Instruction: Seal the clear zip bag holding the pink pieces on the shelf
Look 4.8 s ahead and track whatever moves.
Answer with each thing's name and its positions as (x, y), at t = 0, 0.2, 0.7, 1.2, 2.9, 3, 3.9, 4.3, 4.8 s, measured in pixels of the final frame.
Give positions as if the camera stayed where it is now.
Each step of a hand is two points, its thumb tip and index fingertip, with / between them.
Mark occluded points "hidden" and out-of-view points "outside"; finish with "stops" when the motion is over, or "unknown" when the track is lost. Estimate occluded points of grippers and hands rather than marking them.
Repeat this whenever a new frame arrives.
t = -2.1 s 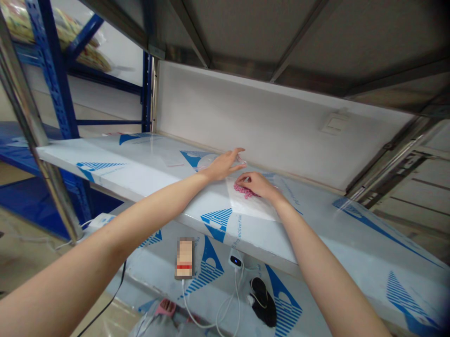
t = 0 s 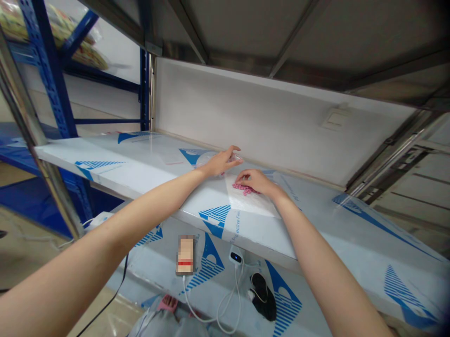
left hand: (243, 162)/(241, 152) (242, 162)/(240, 152) (249, 170)/(247, 158) (244, 164)/(242, 153) (244, 167)/(242, 155) (244, 168)/(242, 155) (247, 173)/(245, 155) (242, 154)/(242, 153) (242, 154)/(239, 157)
right hand: (237, 183)/(235, 184) (238, 176)/(238, 177) (246, 166)/(246, 166) (244, 175)/(244, 175) unknown

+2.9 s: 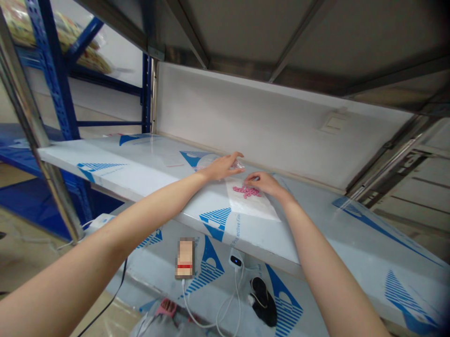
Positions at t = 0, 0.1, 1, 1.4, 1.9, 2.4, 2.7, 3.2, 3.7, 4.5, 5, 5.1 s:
clear zip bag: (240, 168) (240, 167) (241, 168) (241, 169) (244, 169) (251, 171) (253, 172) (253, 169) (259, 167) (260, 173) stops
left hand: (245, 170)/(243, 158) (244, 171)/(243, 158) (247, 175)/(246, 158) (242, 157)/(242, 156) (242, 157)/(240, 160) (244, 160)/(243, 162) (247, 162)/(245, 166) (250, 165)/(249, 155) (248, 175)/(244, 181) (247, 175)/(245, 181) (248, 171)/(246, 177) (248, 170)/(246, 175)

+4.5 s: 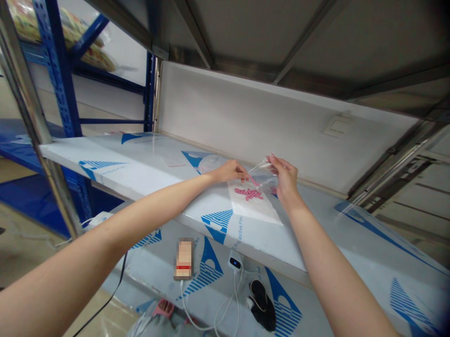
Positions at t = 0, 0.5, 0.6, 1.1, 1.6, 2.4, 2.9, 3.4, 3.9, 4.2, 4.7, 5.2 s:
clear zip bag: (263, 175) (262, 173) (262, 174) (261, 173) (261, 173) (261, 179) (259, 178) (253, 172) (252, 169) (243, 167) (241, 164) (248, 170)
left hand: (250, 177)/(247, 183) (251, 173)/(249, 179) (250, 172)/(249, 177) (247, 169)/(246, 169) (245, 168)/(244, 167) (222, 173)/(223, 170) (224, 154)/(227, 156) (244, 165)/(245, 169) (241, 159)/(237, 164) (245, 168)/(240, 171) (247, 172)/(242, 173) (241, 161)/(239, 165)
right hand: (269, 157)/(269, 157) (271, 156)/(270, 156) (271, 156)/(270, 156) (271, 156)/(268, 157) (270, 156)/(267, 157) (254, 173)/(258, 178) (254, 174)/(253, 167) (254, 168)/(255, 169) (263, 161)/(270, 160) (242, 170)/(241, 171) (245, 169)/(244, 171) (253, 167)/(251, 169)

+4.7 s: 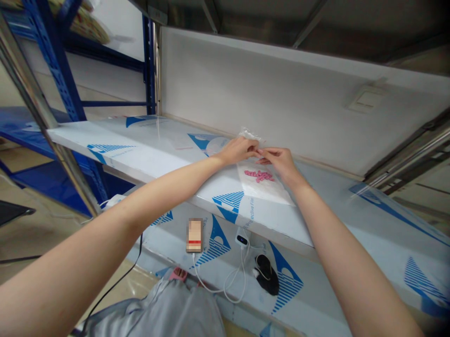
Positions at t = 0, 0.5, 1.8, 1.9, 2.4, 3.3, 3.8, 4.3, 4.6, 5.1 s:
clear zip bag: (252, 144) (259, 150) (258, 154) (258, 154) (259, 152) (256, 153) (259, 157) (256, 153) (255, 154) (260, 158)
left hand: (258, 153)/(252, 155) (252, 141)/(249, 145) (261, 159)/(267, 142) (261, 159)/(267, 142) (259, 158)/(258, 139) (254, 160)/(254, 145) (260, 164)/(260, 149) (256, 160)/(255, 146) (256, 159)/(253, 146) (264, 163)/(263, 151)
right hand: (256, 150)/(255, 152) (264, 148)/(262, 149) (256, 155)/(259, 149) (256, 155)/(259, 149) (256, 162)/(255, 163) (259, 171)/(259, 172) (260, 154)/(261, 154) (264, 169)/(266, 170) (266, 173)/(267, 173) (261, 152)/(262, 153)

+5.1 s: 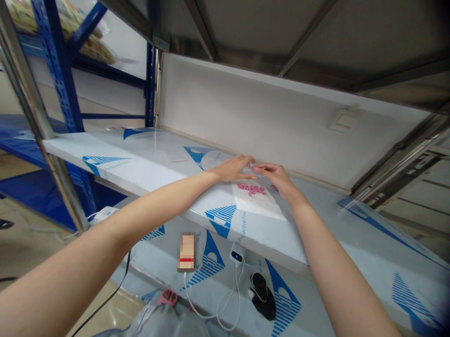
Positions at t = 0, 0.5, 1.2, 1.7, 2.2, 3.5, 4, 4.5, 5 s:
left hand: (256, 178)/(255, 166) (249, 173)/(247, 161) (256, 176)/(254, 164) (254, 173)/(251, 163) (251, 172)/(247, 162) (249, 170)/(246, 160) (259, 178)/(256, 166) (258, 176)/(258, 156) (252, 153)/(251, 156)
right hand: (253, 167)/(254, 168) (264, 185)/(264, 185) (259, 170)/(259, 170) (264, 175)/(264, 175) (264, 190)/(263, 189) (261, 186)/(261, 185) (257, 168)/(255, 171) (253, 168)/(253, 170) (257, 165)/(257, 162)

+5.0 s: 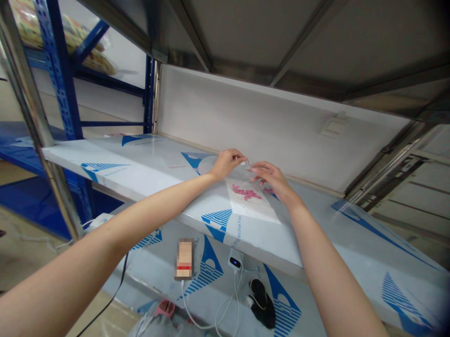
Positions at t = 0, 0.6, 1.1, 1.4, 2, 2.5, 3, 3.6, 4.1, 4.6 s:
clear zip bag: (248, 172) (250, 174) (250, 175) (250, 174) (251, 170) (262, 182) (259, 180) (255, 171) (257, 172) (251, 176)
left hand: (246, 158)/(245, 161) (249, 161)/(246, 163) (248, 162)/(246, 165) (251, 162)/(249, 165) (247, 159)/(249, 158) (218, 170)/(214, 167) (227, 158)/(231, 158) (246, 164)/(246, 164) (245, 176)/(242, 179) (246, 175)/(241, 178)
right hand: (251, 170)/(251, 167) (252, 168)/(252, 170) (252, 169)/(253, 171) (252, 167)/(252, 168) (256, 165)/(257, 166) (275, 175)/(278, 179) (263, 171)/(262, 171) (262, 167)/(264, 169) (266, 166)/(269, 161) (249, 168)/(247, 168)

